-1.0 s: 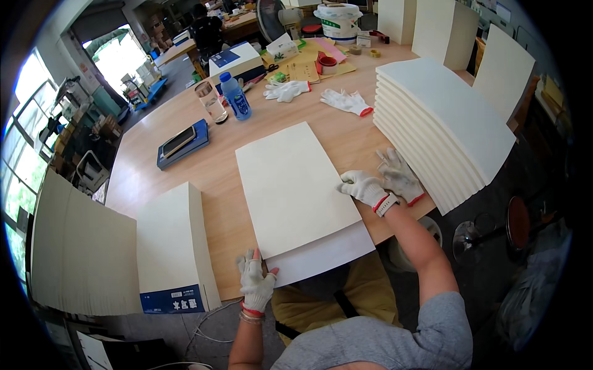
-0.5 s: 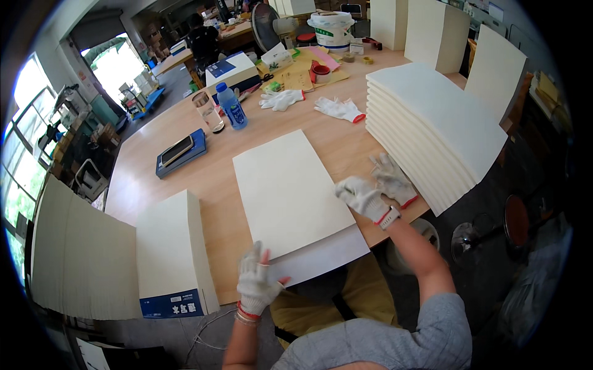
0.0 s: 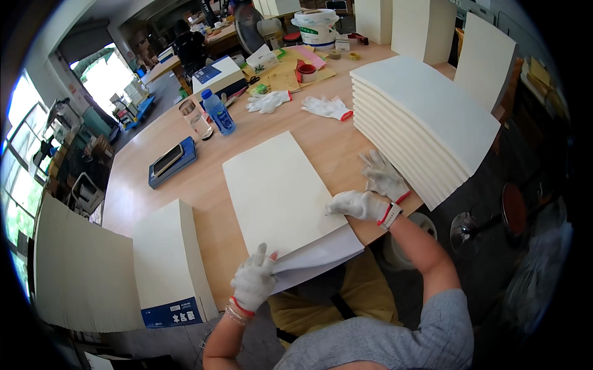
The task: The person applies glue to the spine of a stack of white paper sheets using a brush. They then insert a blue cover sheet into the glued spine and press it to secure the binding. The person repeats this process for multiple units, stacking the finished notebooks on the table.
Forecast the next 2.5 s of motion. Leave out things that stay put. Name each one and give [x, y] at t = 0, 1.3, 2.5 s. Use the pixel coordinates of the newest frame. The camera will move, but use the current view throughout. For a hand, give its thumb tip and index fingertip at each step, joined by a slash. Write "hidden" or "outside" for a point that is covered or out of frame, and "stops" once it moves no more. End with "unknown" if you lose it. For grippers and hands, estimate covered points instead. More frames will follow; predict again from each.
cream paper pad: [283, 194] [273, 188] [258, 193]
blue cover sheet with white underside: [313, 253] [318, 225] [272, 229]
left hand: [275, 274]/[271, 253] [277, 240]/[313, 221] [267, 238]/[270, 249]
right hand: [331, 211]/[328, 212] [279, 274]/[267, 264] [290, 165]/[288, 169]

